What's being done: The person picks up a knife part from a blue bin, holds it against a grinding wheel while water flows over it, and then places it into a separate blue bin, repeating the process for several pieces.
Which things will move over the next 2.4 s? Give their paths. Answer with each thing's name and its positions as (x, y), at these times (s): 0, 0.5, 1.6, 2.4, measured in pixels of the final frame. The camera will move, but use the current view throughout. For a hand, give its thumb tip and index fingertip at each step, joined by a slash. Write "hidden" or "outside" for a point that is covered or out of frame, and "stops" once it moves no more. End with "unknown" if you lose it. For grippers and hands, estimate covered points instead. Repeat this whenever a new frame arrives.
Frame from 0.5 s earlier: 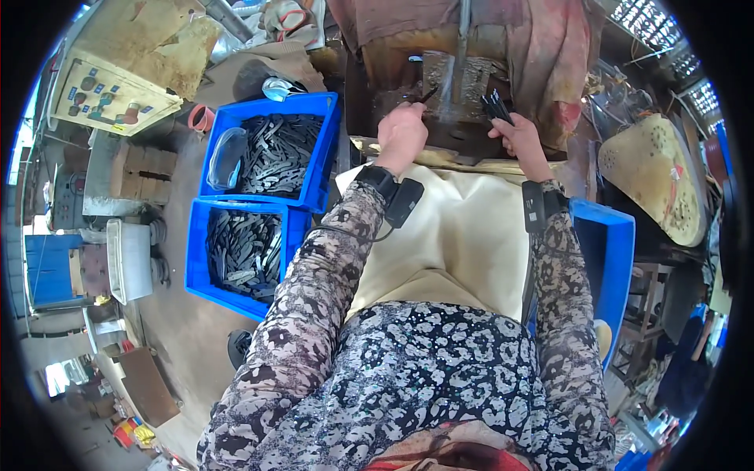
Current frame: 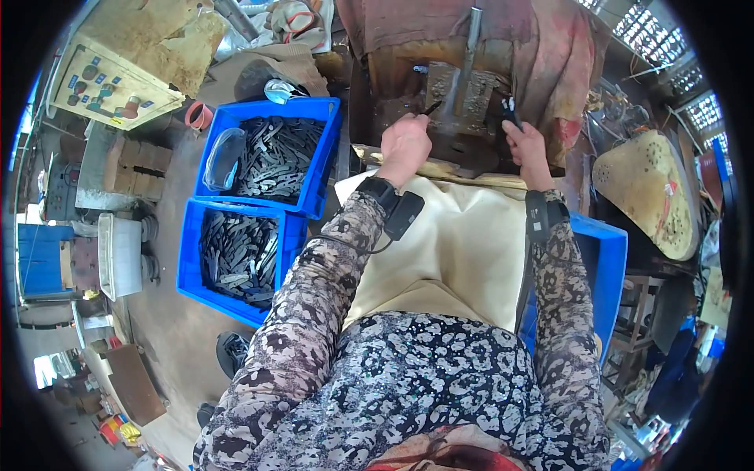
bunch of dark knife parts: (511, 114) outside outside hidden
right hand: (504, 123)/(512, 134) (478, 0)/outside (475, 3)/(491, 9) (464, 10)/(467, 15)

